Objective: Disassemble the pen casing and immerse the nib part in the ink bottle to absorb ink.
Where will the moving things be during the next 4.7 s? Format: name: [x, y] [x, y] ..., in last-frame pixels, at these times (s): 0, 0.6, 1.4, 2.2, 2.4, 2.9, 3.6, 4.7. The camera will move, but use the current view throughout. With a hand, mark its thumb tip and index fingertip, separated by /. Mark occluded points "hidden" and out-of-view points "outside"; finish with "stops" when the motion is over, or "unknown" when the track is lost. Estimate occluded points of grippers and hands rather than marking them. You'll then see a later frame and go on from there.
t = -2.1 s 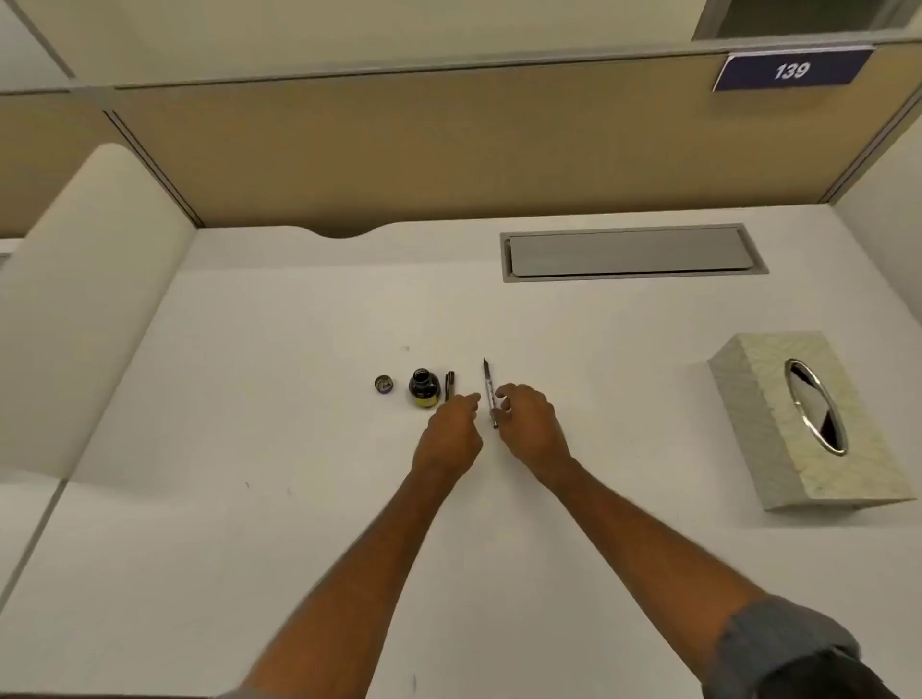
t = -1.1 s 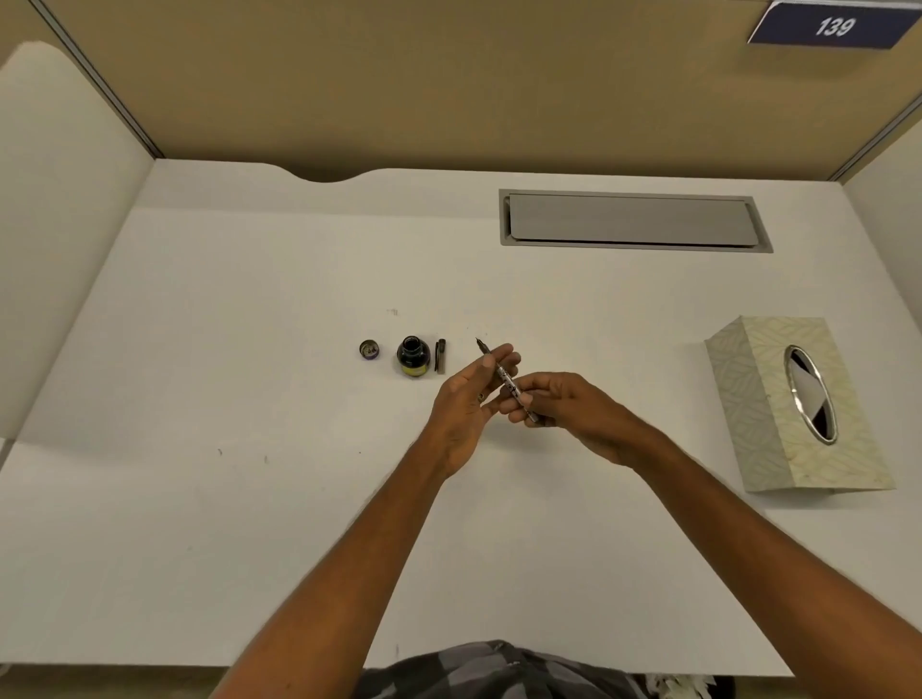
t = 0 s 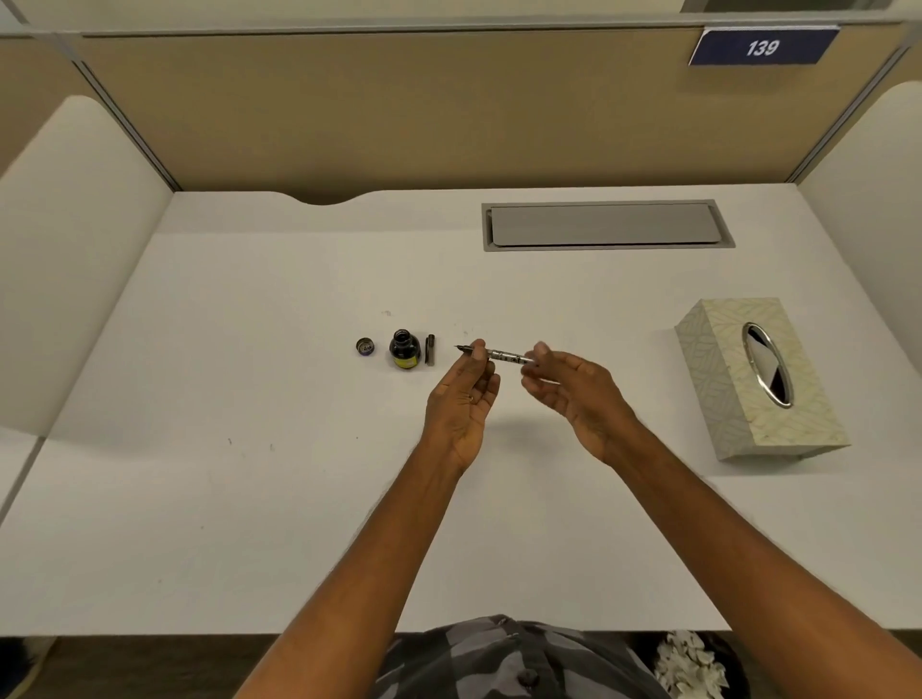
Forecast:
fountain pen nib section with red converter: [483, 352] [482, 366] [467, 371] [446, 377] [436, 372] [451, 364] [410, 320] [393, 322]
silver pen barrel: [511, 357] [514, 374] [497, 377] [498, 372] [483, 360] [469, 357] stops
left hand: [483, 354]/[487, 349] [481, 368]/[483, 363] [466, 371]/[468, 368] [430, 374]/[434, 371] [423, 367]/[426, 365] [437, 358]/[441, 358] [394, 353]/[389, 351] [400, 333]/[394, 321]
right hand: [535, 356]/[527, 360] [527, 364]/[520, 371] [511, 383]/[507, 374] [492, 374]/[499, 363] [477, 362]/[488, 348] [486, 351]/[494, 328] [423, 313]/[426, 310] [400, 308]/[400, 306]

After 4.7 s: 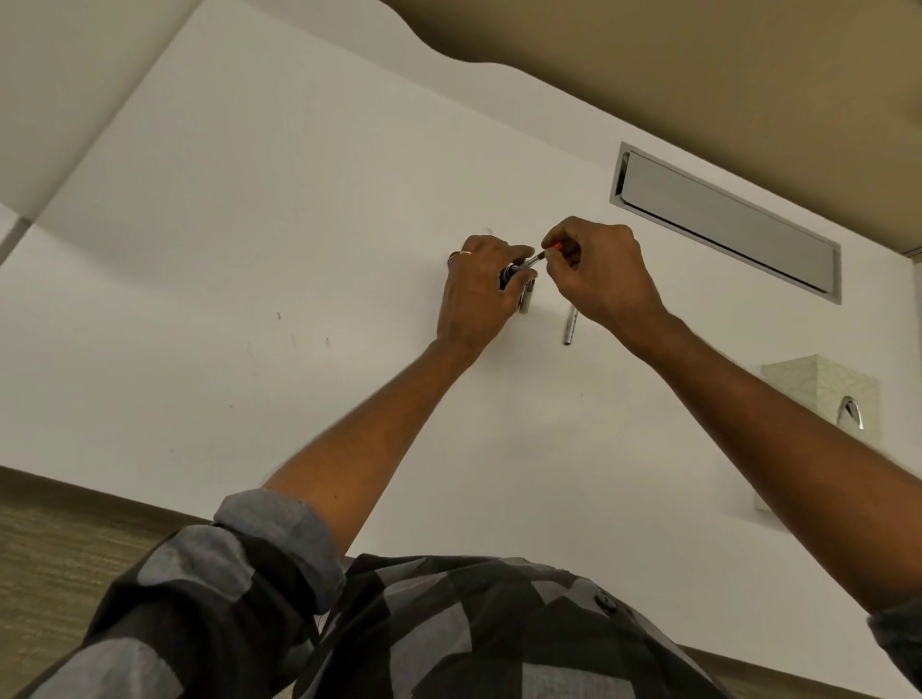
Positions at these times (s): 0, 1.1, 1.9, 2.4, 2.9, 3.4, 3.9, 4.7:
right hand: [554, 249]/[548, 244] [537, 236]/[570, 264] [536, 243]/[556, 249] [534, 234]/[563, 256] [541, 234]/[566, 260] [545, 237]/[560, 248] stops

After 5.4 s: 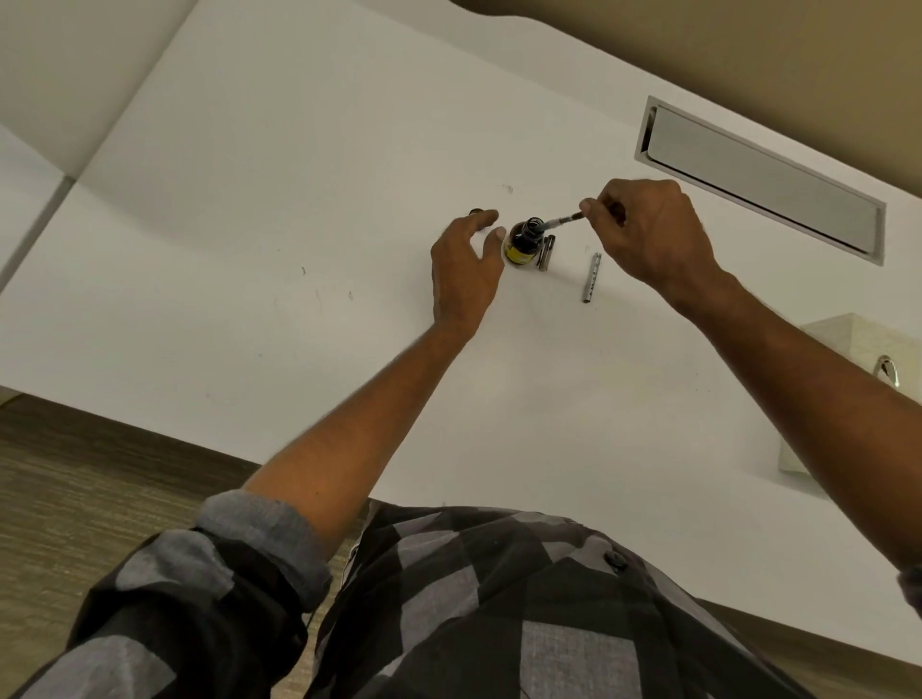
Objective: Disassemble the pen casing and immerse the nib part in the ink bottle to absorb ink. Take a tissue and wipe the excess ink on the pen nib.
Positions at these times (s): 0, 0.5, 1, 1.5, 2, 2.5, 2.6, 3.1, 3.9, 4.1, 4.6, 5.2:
fountain pen nib section with red converter: [565, 221] [579, 235] [570, 240] [599, 270] [707, 317] [803, 377] [823, 389] [821, 377] [875, 391] [862, 390] [831, 367] [755, 359]
white tissue: hidden [889, 397] [889, 397] [889, 397] [889, 397] [889, 397] [889, 397] outside [876, 397] [867, 384] [878, 364] [815, 342]
left hand: [497, 233]/[491, 221] [541, 268]/[537, 266] [540, 257]/[540, 263] [614, 265]/[611, 269] [704, 324]/[697, 326] [794, 393]/[787, 379] [809, 402]/[804, 390] [809, 389]/[799, 379] [860, 393]/[848, 389] [851, 391]/[837, 387] [826, 369]/[808, 362] [802, 370]/[774, 346]
right hand: [590, 201]/[604, 218] [621, 237]/[603, 263] [604, 255]/[583, 276] [609, 315]/[580, 320] [715, 388]/[681, 389] [907, 428]/outside [901, 412]/outside outside [918, 410]/[904, 396] outside/[868, 377] [893, 419]/[862, 368] [822, 370]/[840, 357]

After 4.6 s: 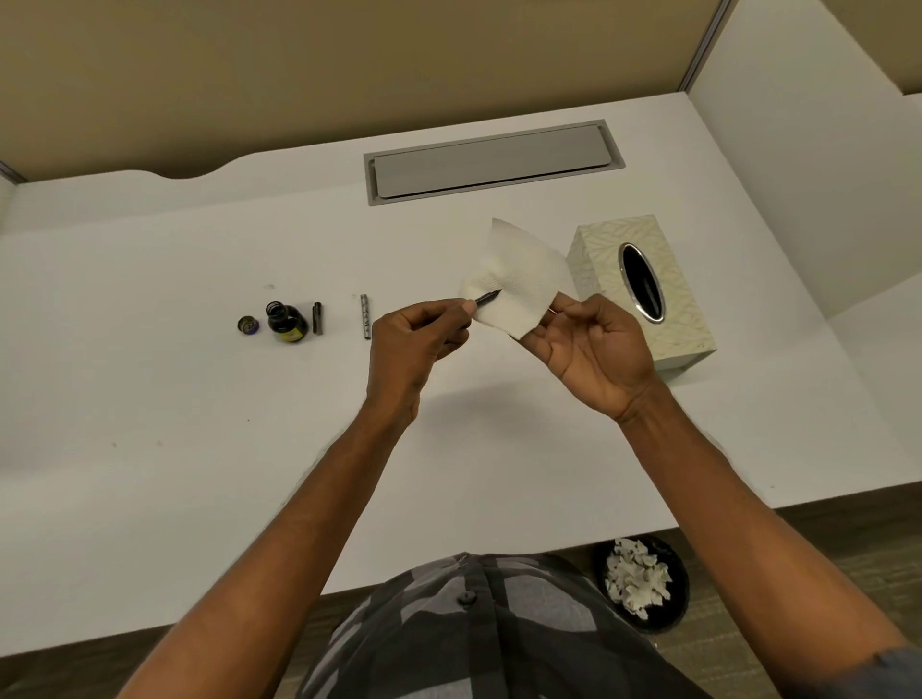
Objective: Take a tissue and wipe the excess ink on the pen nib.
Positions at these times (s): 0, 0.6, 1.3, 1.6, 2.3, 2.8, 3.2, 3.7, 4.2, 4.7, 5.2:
fountain pen nib section with red converter: [480, 301] [414, 329] [418, 303] [415, 304] [409, 308] [402, 307] [412, 299] [413, 290] [405, 300] [407, 308] [409, 311]
white tissue: [516, 277] [458, 288] [484, 292] [460, 290] [459, 302] [456, 299] [466, 286] [482, 281] [476, 269] [477, 278] [473, 279]
left hand: [469, 306]/[467, 305] [445, 319]/[436, 309] [424, 299]/[431, 302] [418, 299]/[423, 301] [424, 304]/[434, 300] [419, 299]/[433, 293] [427, 287]/[444, 283] [418, 284]/[435, 289] [411, 292]/[422, 296] [412, 300]/[427, 307] [414, 302]/[425, 309]
right hand: [553, 313]/[509, 286] [478, 306]/[481, 289] [501, 301]/[499, 285] [488, 308]/[473, 279] [473, 298]/[467, 294] [470, 293]/[463, 285] [482, 284]/[473, 273] [493, 279]/[489, 273] [489, 279]/[485, 258] [513, 288]/[497, 281] [508, 289]/[491, 278]

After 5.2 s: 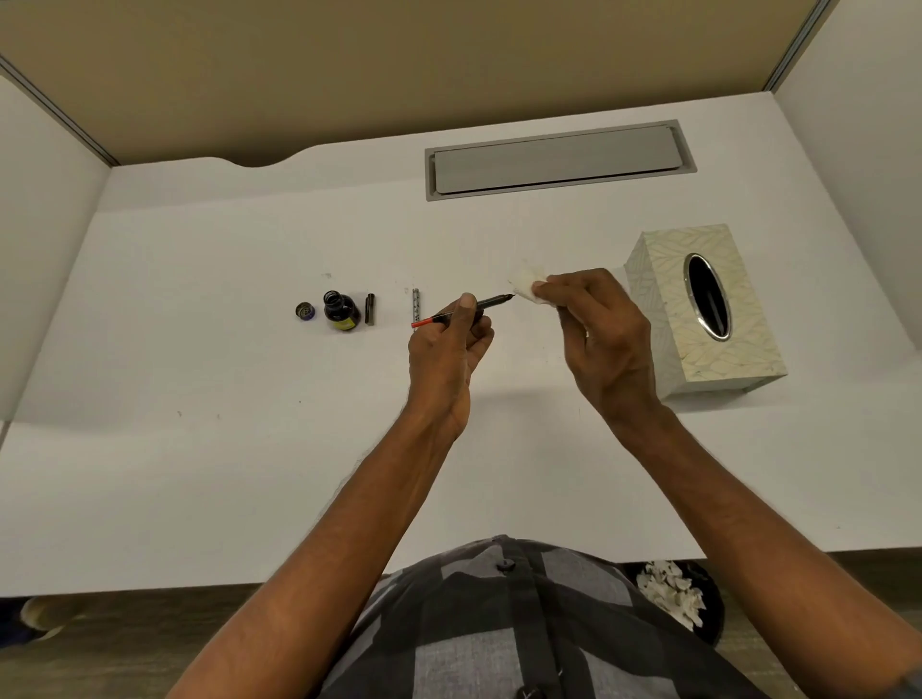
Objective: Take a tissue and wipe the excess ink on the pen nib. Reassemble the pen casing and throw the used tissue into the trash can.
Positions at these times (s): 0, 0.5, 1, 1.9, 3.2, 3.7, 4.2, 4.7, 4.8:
fountain pen nib section with red converter: [462, 310] [466, 309] [472, 316] [490, 312] [485, 291] [437, 321] [401, 328] [399, 319] [403, 318]
silver pen barrel: [416, 307] [416, 307] [416, 307] [416, 307] [416, 307] [416, 307] [416, 307] [420, 307] [432, 285]
white tissue: [530, 282] [532, 287] [527, 293] [538, 298] [498, 339] [455, 373] [396, 390] [387, 374] [389, 370]
left hand: [469, 302]/[479, 309] [476, 302]/[485, 308] [483, 305]/[491, 314] [502, 307]/[507, 306] [509, 291]/[519, 297] [456, 328]/[463, 327] [400, 347]/[401, 345] [395, 332]/[390, 334] [397, 331]/[393, 332]
right hand: [566, 295]/[550, 283] [565, 303]/[548, 290] [564, 313]/[546, 296] [547, 304]/[545, 293] [491, 342]/[504, 338] [505, 368]/[500, 359] [438, 320]/[417, 305] [435, 300]/[436, 298] [439, 292]/[441, 289]

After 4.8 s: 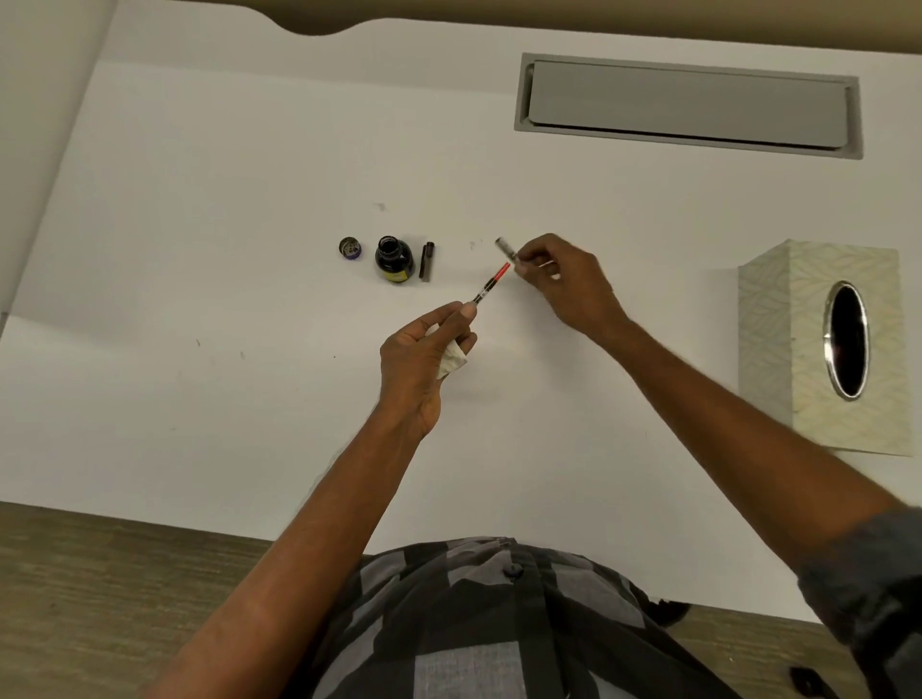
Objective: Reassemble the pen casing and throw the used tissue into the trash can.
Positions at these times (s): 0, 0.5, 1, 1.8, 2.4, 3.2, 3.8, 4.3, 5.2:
fountain pen nib section with red converter: [478, 298] [512, 319] [533, 339] [557, 342] [558, 353] [550, 348] [545, 349] stops
silver pen barrel: [513, 255] [551, 290] [584, 326] [666, 370] [645, 364] [611, 367] [604, 360] [595, 361] [588, 370]
white tissue: [451, 357] [478, 368] [489, 393] [516, 390] [521, 402] stops
left hand: [469, 314]/[463, 311] [503, 330]/[485, 317] [513, 354]/[499, 330] [533, 346]/[531, 333] [539, 358]/[537, 346] [551, 356]/[550, 339] stops
right hand: [521, 266]/[521, 260] [566, 304]/[554, 298] [602, 339]/[591, 330] [667, 372]/[680, 328] [657, 366]/[654, 344] [661, 363]/[641, 381] [647, 364]/[640, 364] [636, 362]/[624, 367] [619, 358]/[603, 405]

